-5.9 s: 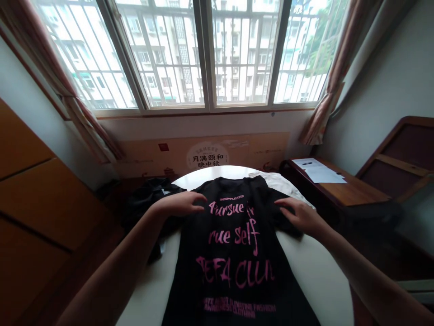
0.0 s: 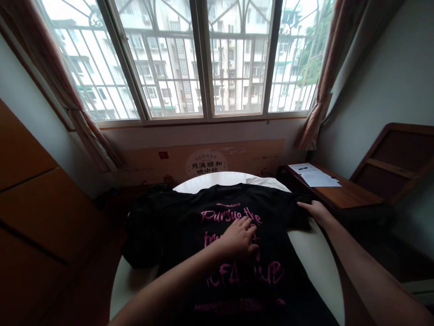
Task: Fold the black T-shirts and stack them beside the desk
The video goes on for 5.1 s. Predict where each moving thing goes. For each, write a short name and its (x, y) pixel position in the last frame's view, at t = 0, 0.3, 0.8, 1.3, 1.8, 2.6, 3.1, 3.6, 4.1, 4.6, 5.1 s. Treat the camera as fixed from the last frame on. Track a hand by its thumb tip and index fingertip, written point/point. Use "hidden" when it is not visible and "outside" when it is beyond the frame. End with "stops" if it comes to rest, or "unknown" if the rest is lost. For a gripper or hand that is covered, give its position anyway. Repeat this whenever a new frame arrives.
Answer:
black T-shirt with pink lettering: (234, 258) (228, 254) (228, 253) (228, 251) (227, 250) (228, 252) (230, 253) (230, 250) (230, 251) (231, 254) (222, 257)
left hand: (259, 248)/(257, 227) (302, 267)/(297, 240) (302, 269)/(298, 244) (311, 301)/(316, 270) (283, 240)/(283, 244) (263, 208)/(260, 200) (261, 196)/(259, 195) (270, 205)/(271, 205) (289, 233)/(281, 212) (195, 203)/(193, 198) (152, 210)/(159, 197)
right hand: (296, 204)/(300, 203) (300, 196)/(301, 197) (307, 190)/(307, 190) unknown

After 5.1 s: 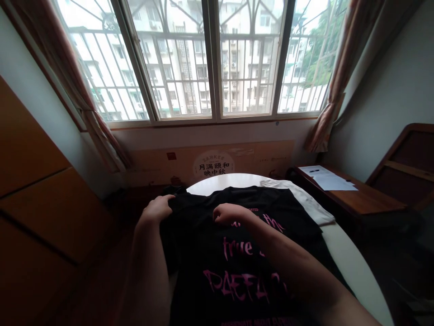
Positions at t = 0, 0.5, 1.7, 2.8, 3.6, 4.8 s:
black T-shirt with pink lettering: (244, 263) (245, 255) (249, 256) (248, 256) (249, 255) (246, 257)
left hand: (168, 211)/(174, 197) (177, 186)/(181, 185) (177, 186)/(179, 189) (208, 226)/(209, 219) (194, 228)/(198, 219) (190, 224)/(193, 221)
right hand: (219, 223)/(215, 225) (199, 201)/(201, 183) (199, 209)/(200, 199) (227, 204)/(222, 196) (212, 200)/(213, 188) (209, 195)/(204, 187)

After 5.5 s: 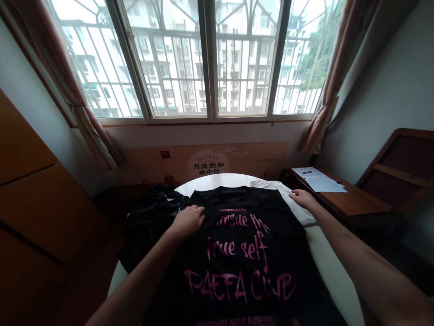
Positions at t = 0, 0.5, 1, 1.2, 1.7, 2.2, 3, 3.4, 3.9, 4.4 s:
black T-shirt with pink lettering: (237, 263) (236, 257) (239, 256) (243, 253) (242, 242) (243, 244) (247, 256) (247, 256) (247, 256) (252, 267)
left hand: (203, 216)/(204, 212) (195, 199)/(193, 197) (204, 186)/(202, 183) (204, 178)/(201, 177) (203, 174)/(201, 173) (209, 182)/(205, 176) (172, 283)/(176, 284) outside/(142, 322) outside/(159, 310) outside/(188, 294)
right hand: (289, 195)/(290, 193) (274, 195)/(277, 197) (281, 187)/(282, 183) (283, 180)/(283, 177) (279, 176)/(278, 174) (277, 181)/(279, 173) (303, 290)/(289, 266) outside outside outside

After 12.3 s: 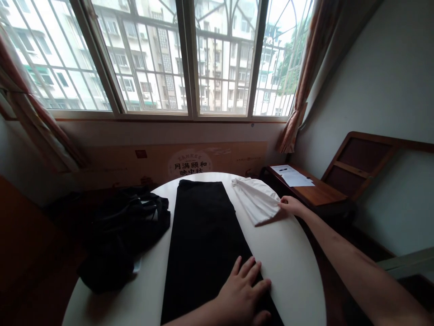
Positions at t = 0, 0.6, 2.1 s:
left hand: (273, 324)/(272, 283) (270, 323)/(271, 282) (266, 299)/(271, 279)
right hand: (277, 203)/(281, 206) (287, 199)/(285, 199) (252, 184)/(253, 183)

